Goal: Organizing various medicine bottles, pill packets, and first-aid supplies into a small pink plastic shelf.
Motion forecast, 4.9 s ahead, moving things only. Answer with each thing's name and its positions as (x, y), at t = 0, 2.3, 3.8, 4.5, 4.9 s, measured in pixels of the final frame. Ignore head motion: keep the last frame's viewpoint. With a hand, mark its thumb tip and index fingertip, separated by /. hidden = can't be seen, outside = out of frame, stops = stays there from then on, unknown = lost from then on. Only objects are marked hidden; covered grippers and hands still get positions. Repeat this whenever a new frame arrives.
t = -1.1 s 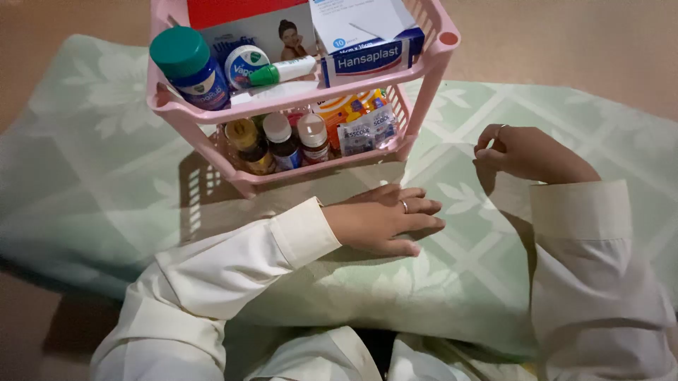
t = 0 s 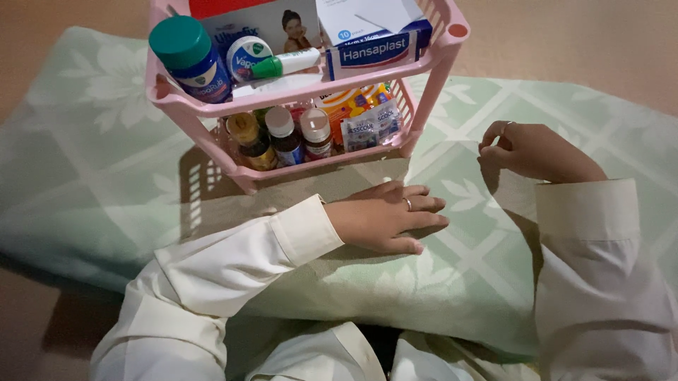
red and white Ultrafix box: (257, 21) hidden (500, 120) stops
left hand: (420, 251)/(445, 220) (421, 249)/(417, 238) (417, 242)/(414, 236) (333, 143)/(322, 115) (377, 157)/(370, 132)

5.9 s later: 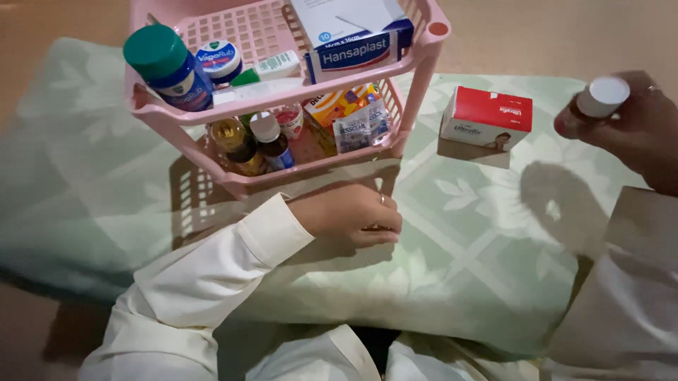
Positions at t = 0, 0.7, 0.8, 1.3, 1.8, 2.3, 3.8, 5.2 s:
red-labelled bottle with white cap: (593, 106) (544, 133) (551, 134) stops
small blue and white sachet: (351, 132) (351, 132) (351, 132) (354, 131) (356, 129) (402, 169) (450, 173) (450, 173)
small blue and white sachet: (376, 120) (376, 120) (376, 120) (376, 120) (376, 120) (376, 120) hidden (508, 117)
left hand: (393, 242)/(388, 233) (388, 237)/(386, 228) (383, 229)/(382, 220) (344, 145)/(362, 128) (335, 135)/(355, 107) (388, 175)/(384, 145) (364, 157)/(374, 137) (369, 157)/(369, 140)
right hand: (569, 121)/(581, 99) (548, 147)/(541, 108) (564, 143)/(553, 100) (601, 111)/(590, 73) (597, 101)/(590, 73) (599, 97)/(581, 90) (533, 103)/(528, 111) (529, 124)/(522, 128)

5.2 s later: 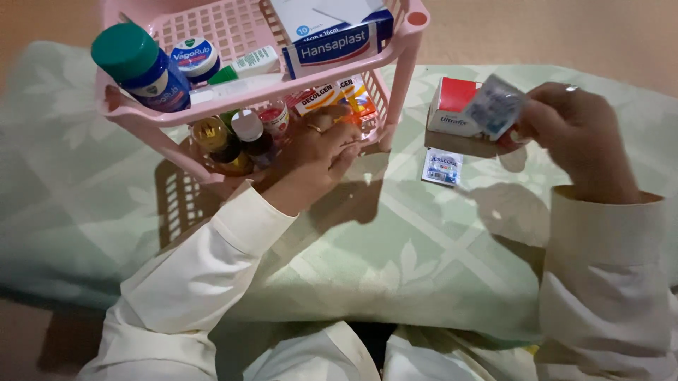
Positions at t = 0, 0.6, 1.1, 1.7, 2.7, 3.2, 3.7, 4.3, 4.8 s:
small blue and white sachet: (494, 107) (472, 176) (472, 184) (472, 184) hidden hidden hidden hidden hidden
orange Decolgen packet: (320, 102) (318, 100) (356, 134) (416, 186) (482, 184) stops
orange Decolgen packet: (355, 99) (355, 99) (355, 99) (355, 99) (353, 103) (392, 148) (426, 200) (425, 189) (430, 193)
left hand: (356, 153)/(356, 136) (352, 160)/(346, 131) (347, 140)/(360, 113) (381, 221)/(389, 223) (358, 156)/(355, 132) (364, 162)/(370, 159) (381, 224)/(414, 225) (332, 142)/(355, 124) (329, 142)/(333, 127)
right hand: (517, 112)/(510, 117) (493, 161)/(497, 164) (487, 149)/(488, 147) (447, 174)/(430, 165) (514, 144)/(513, 141) (517, 122)/(513, 117) (447, 190)/(422, 162) (450, 174)/(437, 151) (372, 246)/(352, 215)

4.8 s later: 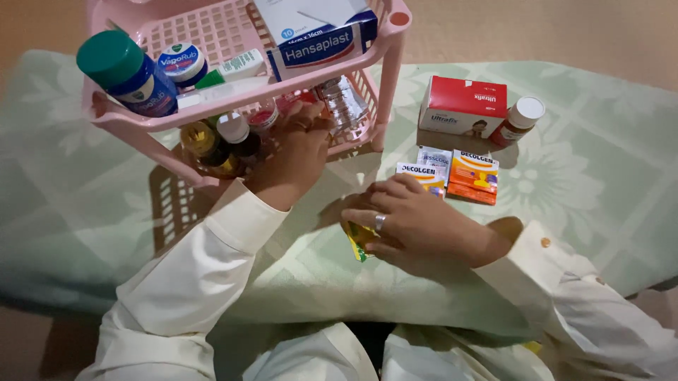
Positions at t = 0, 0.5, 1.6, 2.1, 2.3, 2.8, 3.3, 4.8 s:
small yellow and green pill strip: (359, 239) (396, 175) hidden hidden (461, 149) stops
red blister pack of tablets: (298, 101) (296, 101) (389, 171) (396, 165) (382, 164) (378, 174) (374, 171) (386, 195)
silver blister pack: hidden hidden hidden (435, 134) (524, 72) (422, 138) (419, 131) (420, 130)
gold foil pill strip: (302, 132) (302, 132) (302, 132) (302, 132) (302, 132) (302, 132) (302, 132) (299, 111)
left hand: (326, 142)/(329, 127) (331, 142)/(329, 130) (372, 217)/(382, 223) (372, 215)/(386, 212) (369, 209)/(387, 204) (373, 212)/(398, 209) (375, 212)/(400, 205) (346, 151)/(337, 132)
right hand: (368, 244)/(347, 214) (426, 181)/(411, 176) (439, 172)/(424, 155) (460, 142)/(455, 149) (556, 86)/(544, 102) (454, 125)/(454, 130) (455, 127)/(458, 110) (502, 113)/(496, 99)

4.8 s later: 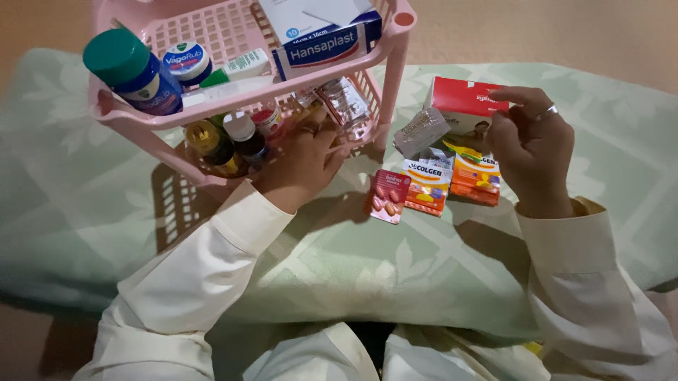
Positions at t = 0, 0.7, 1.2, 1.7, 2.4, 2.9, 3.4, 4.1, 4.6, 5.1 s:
gold foil pill strip: (300, 112) (327, 109) (411, 193) (475, 210) (460, 198) stops
white foil pill strip with red stripe: (345, 103) (345, 103) (345, 103) (345, 103) (349, 101) (363, 125) (419, 145) (427, 163) stops
left hand: (346, 152)/(338, 134) (339, 149)/(343, 128) (385, 224)/(393, 227) (356, 162)/(345, 131) (353, 158)/(350, 140) (339, 143)/(354, 120) (364, 173)/(389, 143) (343, 145)/(338, 137) (338, 141)/(336, 142) (334, 140)/(351, 124)
right hand: (501, 115)/(494, 100) (498, 118)/(490, 106) (433, 179)/(414, 141) (502, 197)/(492, 192) (489, 169)/(479, 158) (495, 157)/(486, 149) (481, 186)/(458, 178) (483, 139)/(492, 110) (488, 135)/(496, 105) (490, 133)/(498, 103)

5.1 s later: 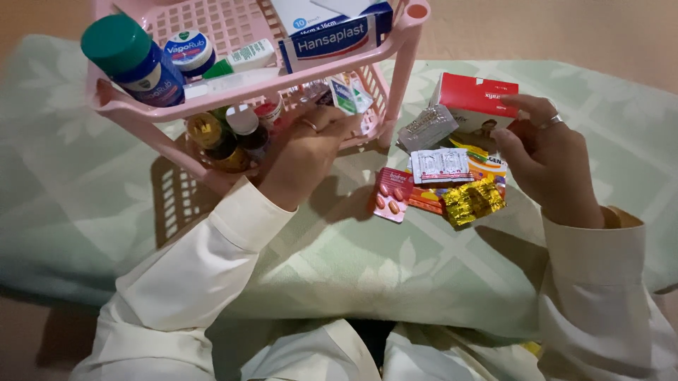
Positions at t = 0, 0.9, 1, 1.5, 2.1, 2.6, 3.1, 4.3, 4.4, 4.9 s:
orange Decolgen packet: (488, 168) (488, 168) (488, 168) (488, 168) (498, 168) (465, 166) stops
red blister pack of tablets: (392, 195) (392, 195) (392, 195) (391, 183) (399, 165) stops
Salonpas sachet: (337, 98) (423, 205) (431, 187) (382, 233) (383, 212) (377, 205) stops
left hand: (341, 137)/(359, 121) (392, 249)/(402, 252) (391, 239)/(407, 237) (376, 250)/(381, 231) (367, 219)/(387, 204) (354, 145)/(342, 136) (347, 136)/(348, 124) (319, 136)/(330, 127) (322, 138)/(328, 130) (338, 138)/(339, 124)
right hand: (500, 134)/(510, 103) (444, 178)/(428, 143) (456, 166)/(442, 142) (400, 222)/(380, 189) (420, 185)/(404, 153) (441, 162)/(434, 144) (440, 165)/(438, 145) (443, 165)/(442, 148) stops

